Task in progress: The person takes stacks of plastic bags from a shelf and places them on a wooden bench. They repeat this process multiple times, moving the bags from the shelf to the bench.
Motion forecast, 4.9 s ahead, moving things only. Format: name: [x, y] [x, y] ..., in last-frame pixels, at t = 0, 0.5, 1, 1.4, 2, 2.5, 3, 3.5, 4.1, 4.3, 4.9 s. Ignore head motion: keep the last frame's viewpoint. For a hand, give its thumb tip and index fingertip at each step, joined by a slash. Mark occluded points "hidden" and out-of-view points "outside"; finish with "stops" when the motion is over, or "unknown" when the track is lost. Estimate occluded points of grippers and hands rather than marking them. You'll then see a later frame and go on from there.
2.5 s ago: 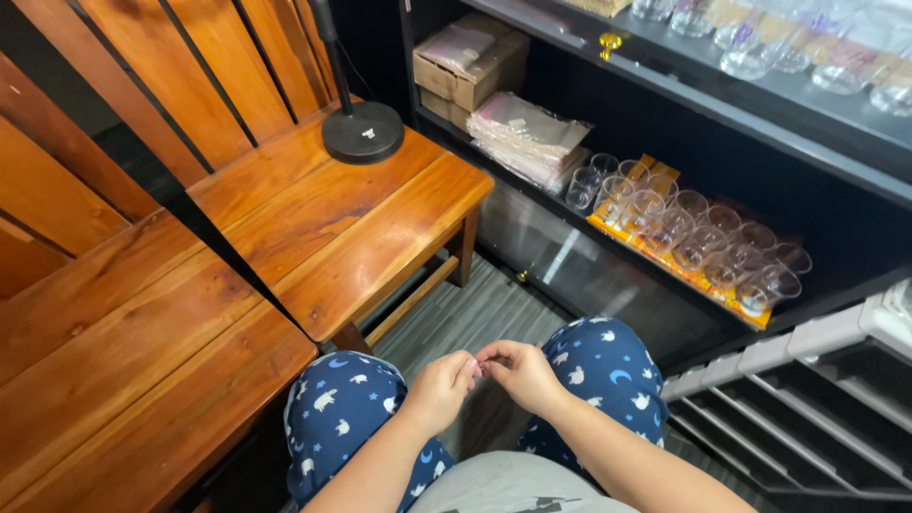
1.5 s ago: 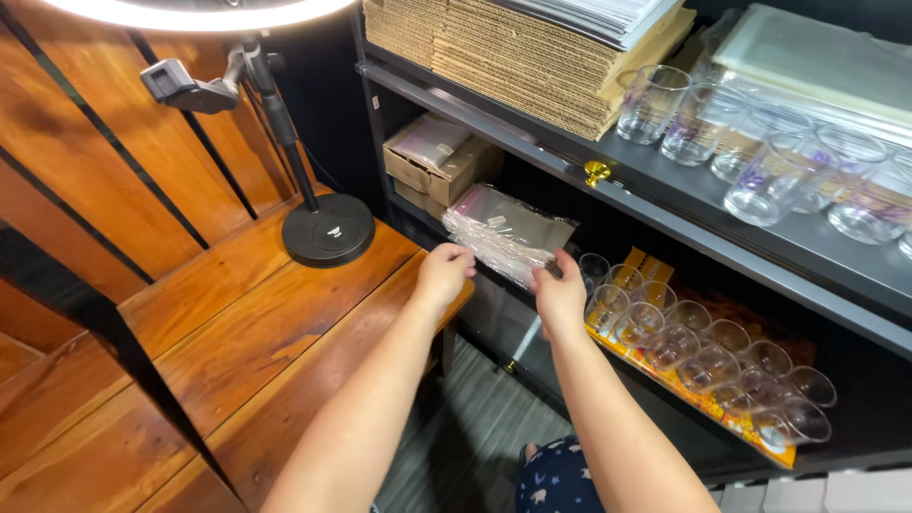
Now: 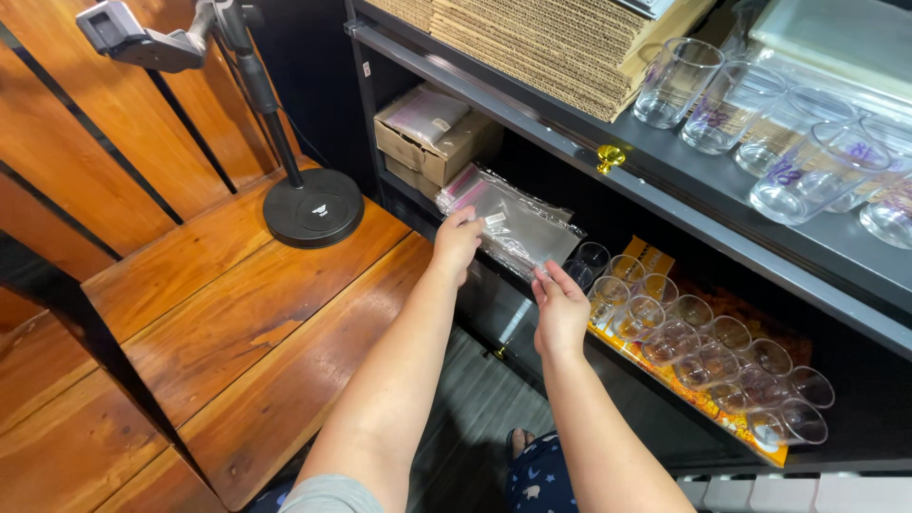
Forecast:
pack of clear plastic bags: [513, 224] [474, 231] [336, 292] [254, 374] [255, 382] [258, 376] [262, 376] [265, 370] [271, 370] [271, 369] [284, 363]
left hand: [483, 220]/[469, 210] [440, 237]/[427, 220] [324, 342]/[296, 312] [253, 437]/[220, 410] [242, 452]/[229, 424] [264, 455]/[249, 427] [274, 454]/[255, 424] [279, 452]/[262, 423] [285, 450]/[264, 422] [289, 448]/[266, 421] [393, 273]/[389, 272]
right hand: [546, 281]/[551, 263] [518, 276]/[524, 264] [414, 305]/[419, 291] [337, 353]/[337, 339] [346, 360]/[340, 344] [347, 372]/[338, 355] [346, 373]/[343, 349] [347, 374]/[348, 344] [349, 374]/[350, 342] [348, 376]/[349, 344] [494, 278]/[517, 255]

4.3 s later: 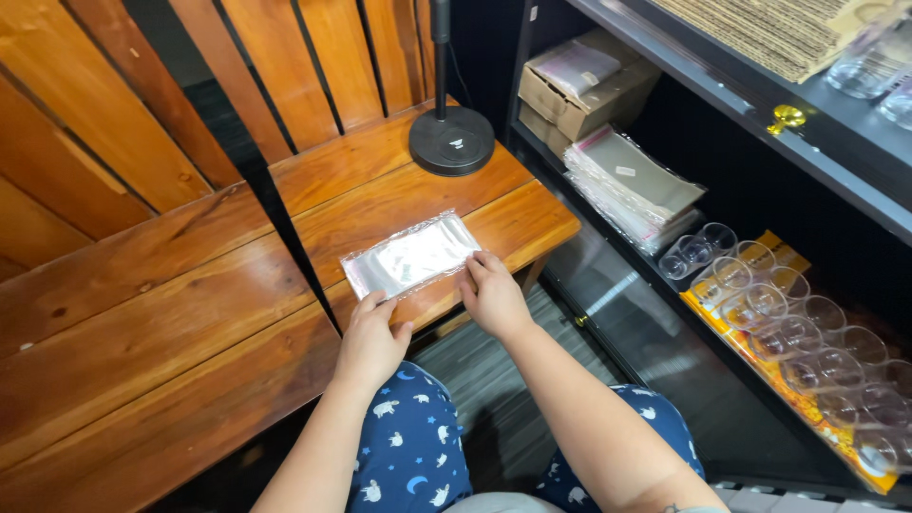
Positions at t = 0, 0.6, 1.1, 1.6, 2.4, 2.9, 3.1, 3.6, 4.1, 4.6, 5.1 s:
pack of clear plastic bags: [637, 174] [637, 174] [637, 174] [638, 175] [628, 192] [621, 199] [622, 199] [601, 195] [495, 189] [410, 243] [410, 256]
left hand: [409, 326]/[393, 301] [521, 203]/[518, 202] [585, 170]/[583, 165] [598, 175]/[587, 153] [570, 169]/[571, 161] [568, 177]/[559, 170] [566, 176]/[558, 168] [548, 171]/[541, 162] [442, 191]/[431, 178] [364, 280]/[348, 272] [375, 302]/[356, 296]
right hand: [461, 285]/[467, 259] [615, 230]/[642, 214] [646, 221]/[683, 211] [636, 223]/[675, 209] [667, 232]/[672, 229] [668, 239]/[672, 241] [667, 238]/[672, 239] [656, 236]/[660, 235] [565, 213]/[569, 208] [481, 228]/[481, 220] [478, 242]/[478, 235]

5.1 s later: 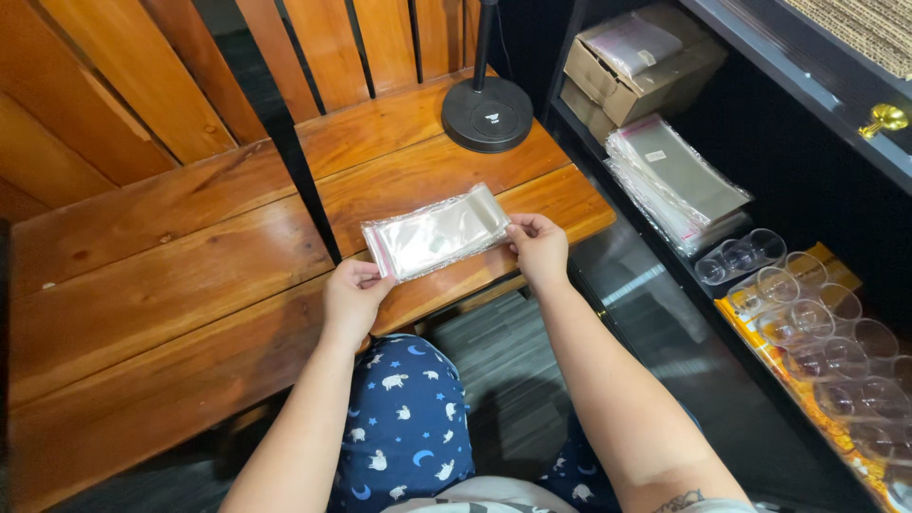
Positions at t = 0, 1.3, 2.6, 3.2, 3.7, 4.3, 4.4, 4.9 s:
pack of clear plastic bags: [681, 168] [681, 168] [681, 168] [681, 168] [676, 179] [658, 188] stops
left hand: [397, 277]/[378, 269] [385, 280]/[377, 268] [535, 181]/[534, 180] [623, 153]/[614, 142] [634, 157]/[624, 139] [611, 149]/[597, 137] [607, 150]/[593, 137] [619, 153]/[610, 136]
right hand: [509, 226]/[510, 218] [510, 245]/[503, 221] [630, 238]/[644, 226] [680, 238]/[711, 230] [684, 238]/[717, 227] [692, 250]/[706, 247] [704, 244]/[718, 248] [703, 237]/[714, 238]

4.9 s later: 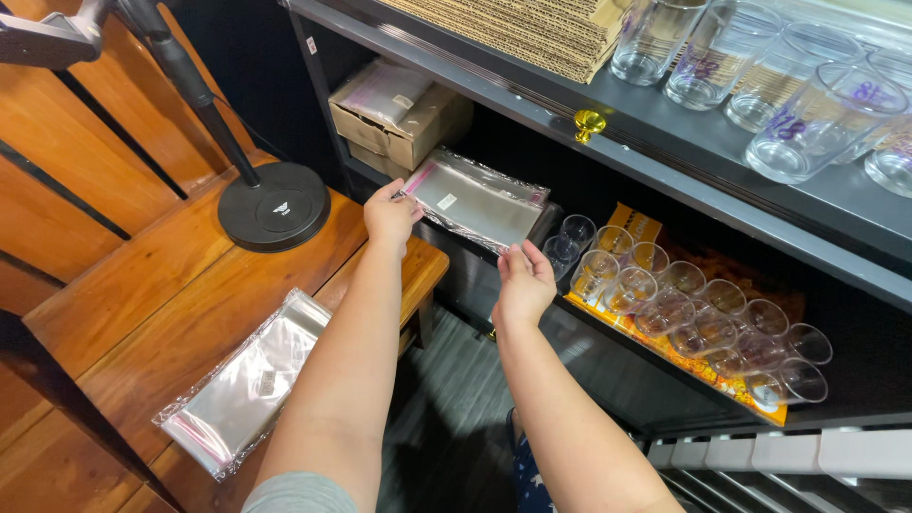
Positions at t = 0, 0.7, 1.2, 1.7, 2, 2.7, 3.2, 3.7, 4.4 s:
pack of clear plastic bags: [472, 205] [459, 220] [405, 252] [286, 306] [254, 353] [257, 369] stops
left hand: [411, 197]/[398, 182] [397, 211]/[382, 194] [333, 267]/[319, 237] [205, 363]/[187, 348] [190, 438]/[169, 428] [208, 460]/[184, 444] [206, 461]/[177, 446] stops
right hand: [514, 248]/[525, 244] [505, 264]/[518, 258] [472, 285]/[483, 275] [366, 300]/[371, 281] [332, 318]/[333, 299] [322, 329]/[318, 315] [334, 328]/[332, 315] [335, 334]/[331, 320] [337, 335]/[332, 320]

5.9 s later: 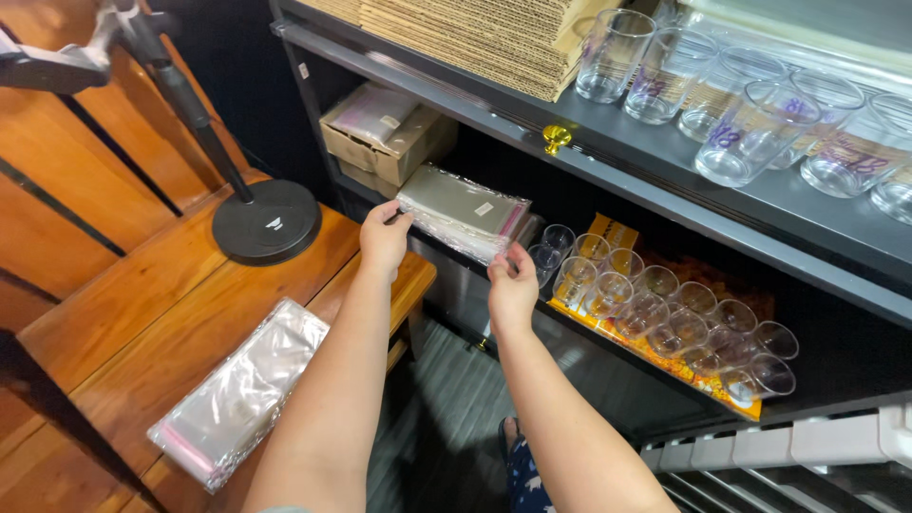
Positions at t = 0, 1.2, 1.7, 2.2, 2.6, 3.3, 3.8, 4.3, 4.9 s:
pack of clear plastic bags: [465, 202] [460, 212] [464, 210] [464, 213] [464, 217] [445, 222] [347, 256] [241, 343] [250, 370]
left hand: [410, 213]/[396, 203] [404, 221]/[385, 211] [406, 210]/[392, 201] [406, 211]/[395, 203] [399, 211]/[393, 203] [377, 222]/[367, 209] [270, 297]/[245, 285] [175, 435]/[129, 412] [210, 458]/[168, 439]
right hand: [494, 265]/[515, 247] [498, 266]/[516, 251] [504, 252]/[516, 246] [510, 250]/[512, 248] [510, 255]/[514, 251] [501, 264]/[508, 255] [432, 270]/[438, 262] [324, 308]/[321, 294] [314, 323]/[310, 309]

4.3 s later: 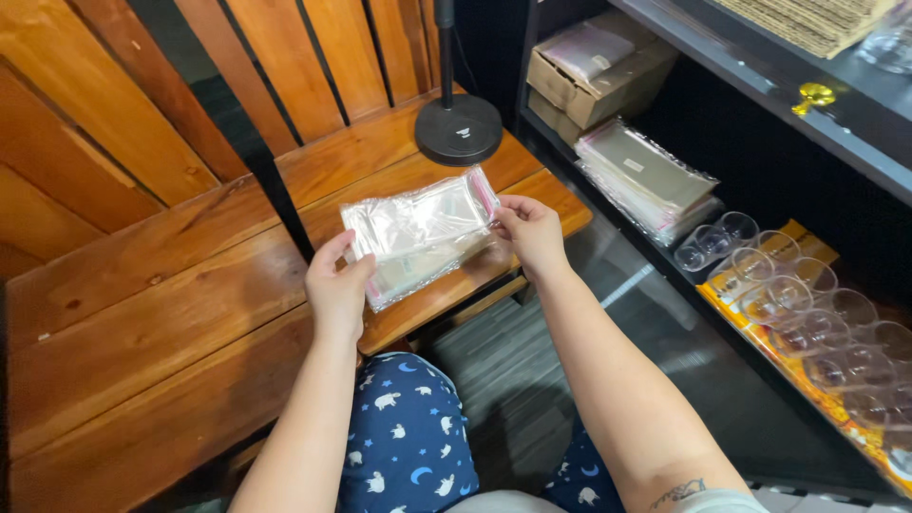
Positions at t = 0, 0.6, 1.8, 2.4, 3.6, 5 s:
pack of clear plastic bags: [420, 218] [415, 244] [417, 252] stops
left hand: [371, 259]/[347, 232] [380, 291]/[356, 266] [370, 293]/[359, 277] [372, 285]/[359, 273] [584, 145]/[572, 136] [590, 163]/[582, 149]
right hand: [496, 210]/[497, 199] [481, 221]/[480, 209] [482, 236]/[484, 225] [483, 237]/[485, 223] [654, 228]/[694, 214] [661, 241]/[693, 229]

